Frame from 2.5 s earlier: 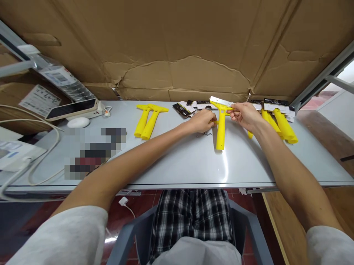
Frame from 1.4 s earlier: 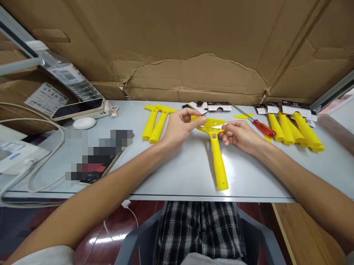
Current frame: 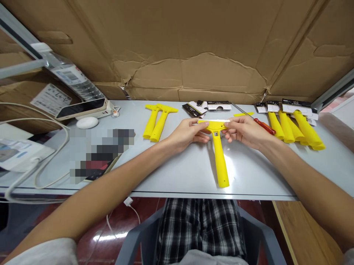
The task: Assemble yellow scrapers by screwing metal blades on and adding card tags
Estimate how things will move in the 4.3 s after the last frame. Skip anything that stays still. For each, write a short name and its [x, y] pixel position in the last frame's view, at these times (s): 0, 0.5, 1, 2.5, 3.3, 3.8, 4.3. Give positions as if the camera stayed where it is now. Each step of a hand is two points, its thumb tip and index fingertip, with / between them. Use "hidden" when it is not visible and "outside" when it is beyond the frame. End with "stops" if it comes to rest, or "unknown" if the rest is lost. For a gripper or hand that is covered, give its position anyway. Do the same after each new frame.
yellow scraper with metal blade: [218, 151] [218, 151] [219, 150] [217, 148] [217, 148] [225, 138] [227, 135]
yellow blade cover plate: [213, 125] [214, 124] [214, 124] [215, 123] [214, 123] [222, 116] [225, 113]
left hand: [211, 124]/[210, 126] [210, 124]/[209, 129] [210, 124]/[210, 130] [202, 120]/[202, 125] [201, 121]/[202, 125] [206, 128]/[207, 128] [210, 139]/[214, 137]
right hand: [222, 125]/[223, 129] [222, 124]/[223, 129] [223, 126]/[222, 128] [224, 122]/[222, 126] [224, 124]/[224, 127] [233, 117]/[233, 120] [236, 116]/[236, 118]

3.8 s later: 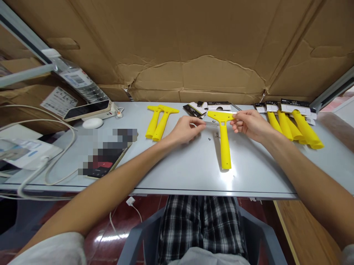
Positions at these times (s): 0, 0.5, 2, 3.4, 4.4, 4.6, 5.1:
yellow scraper with metal blade: [224, 138] [226, 135] [220, 146] [219, 148] [212, 142] [205, 141] [202, 133]
yellow blade cover plate: [221, 116] [224, 113] [215, 122] [214, 125] [214, 119] stops
left hand: [206, 128]/[207, 128] [210, 138]/[214, 137] [205, 119]/[204, 122] [207, 123]/[206, 118] [212, 129]/[202, 109] [214, 143]/[212, 109] [205, 137]/[212, 116]
right hand: [232, 117]/[232, 120] [235, 116]/[235, 118] [226, 122]/[225, 124] [223, 125]/[224, 126] [224, 122]/[223, 124] [222, 125]/[220, 127] [222, 128]/[221, 129]

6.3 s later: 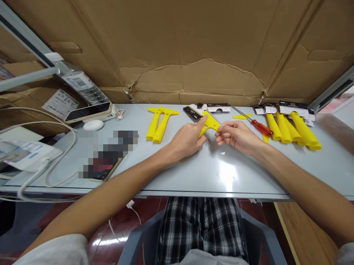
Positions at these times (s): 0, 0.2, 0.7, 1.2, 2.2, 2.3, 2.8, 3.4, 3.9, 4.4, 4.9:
yellow scraper with metal blade: [202, 132] [198, 134] [198, 136] [198, 139] [197, 137] [197, 137] [198, 137] [199, 140] stops
yellow blade cover plate: [212, 121] [213, 116] [212, 115] [211, 119] [206, 117] [207, 117] [207, 117] [208, 118] stops
small metal screw: hidden hidden hidden hidden hidden hidden [222, 132] [224, 121] [221, 123] stops
left hand: [202, 136]/[207, 118] [207, 134]/[211, 121] [208, 136]/[205, 132] [214, 132]/[205, 134] [211, 130]/[202, 131] [211, 130]/[202, 130] [211, 130]/[203, 131] [213, 133]/[205, 134] [213, 135]/[206, 136] stops
right hand: [219, 129]/[218, 131] [225, 115]/[219, 123] [222, 123]/[220, 123] [220, 126]/[222, 129] [223, 133]/[221, 133] [223, 133]/[221, 133] [224, 133]/[222, 133] [224, 121]/[224, 121] [221, 125]/[222, 123] stops

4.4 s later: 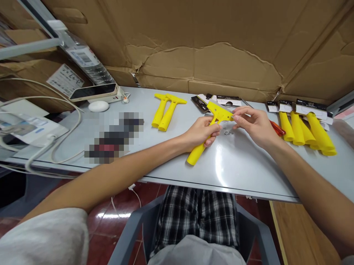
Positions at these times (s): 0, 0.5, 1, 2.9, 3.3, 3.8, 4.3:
yellow scraper with metal blade: [207, 132] [207, 133] [208, 133] [204, 127] [202, 125] stops
yellow blade cover plate: [220, 111] [220, 111] [222, 112] [213, 106] [207, 103] [205, 101] [208, 103]
red-handled screwdriver: [272, 124] [272, 124] [272, 124] [266, 116] [275, 92] [280, 90] [278, 94]
left hand: [223, 128]/[216, 129] [224, 129]/[217, 130] [225, 131]/[219, 132] [216, 121]/[210, 121] [213, 117]/[207, 117] [211, 113]/[205, 114] [214, 117]/[206, 117]
right hand: [233, 119]/[232, 118] [231, 119]/[230, 119] [230, 120]/[231, 122] [265, 119]/[265, 112] [277, 97]/[281, 91] [283, 97]/[295, 87] [296, 87]/[310, 88]

